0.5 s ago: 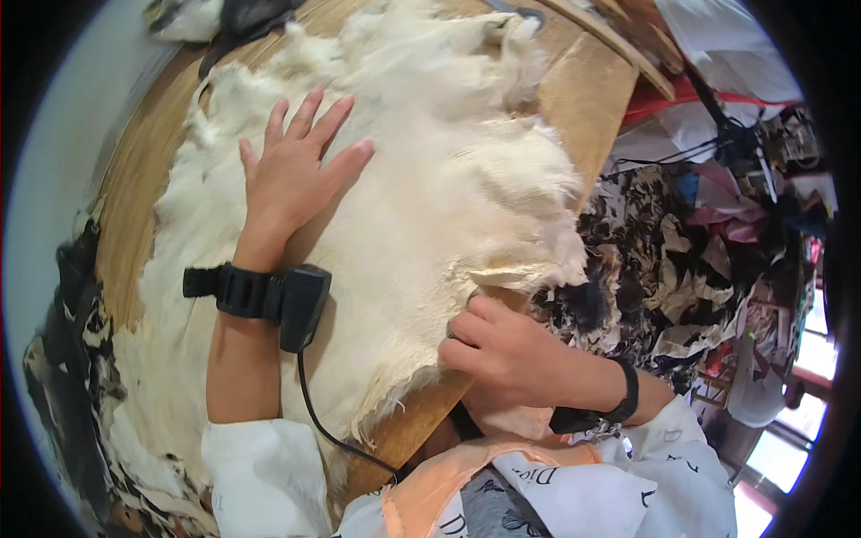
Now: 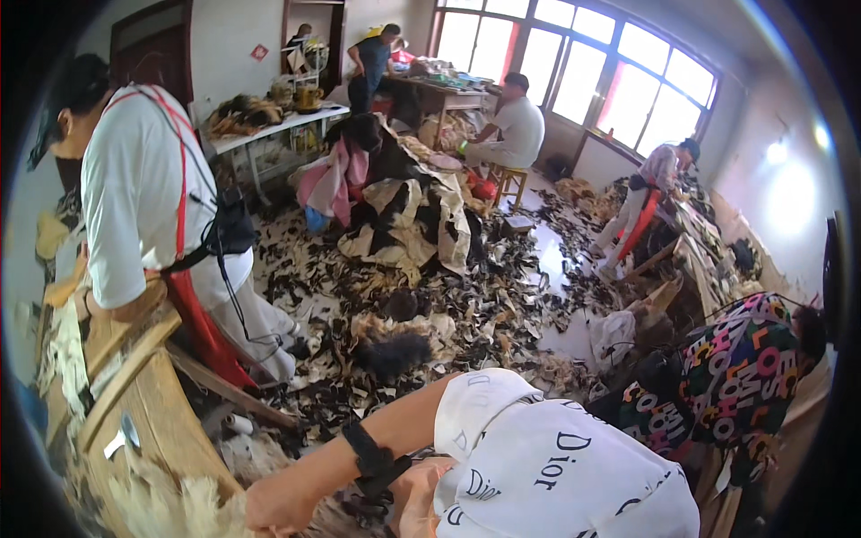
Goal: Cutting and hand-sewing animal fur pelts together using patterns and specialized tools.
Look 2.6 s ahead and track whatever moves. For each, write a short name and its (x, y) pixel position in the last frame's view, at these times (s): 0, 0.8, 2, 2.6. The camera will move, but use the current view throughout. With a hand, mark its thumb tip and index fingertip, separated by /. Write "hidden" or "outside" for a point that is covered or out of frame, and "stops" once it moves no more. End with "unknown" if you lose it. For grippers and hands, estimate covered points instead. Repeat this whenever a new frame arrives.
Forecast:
large cream animal pelt: (182, 511) outside outside outside
right hand: (288, 537)/(278, 528) (178, 534)/(175, 533) unknown

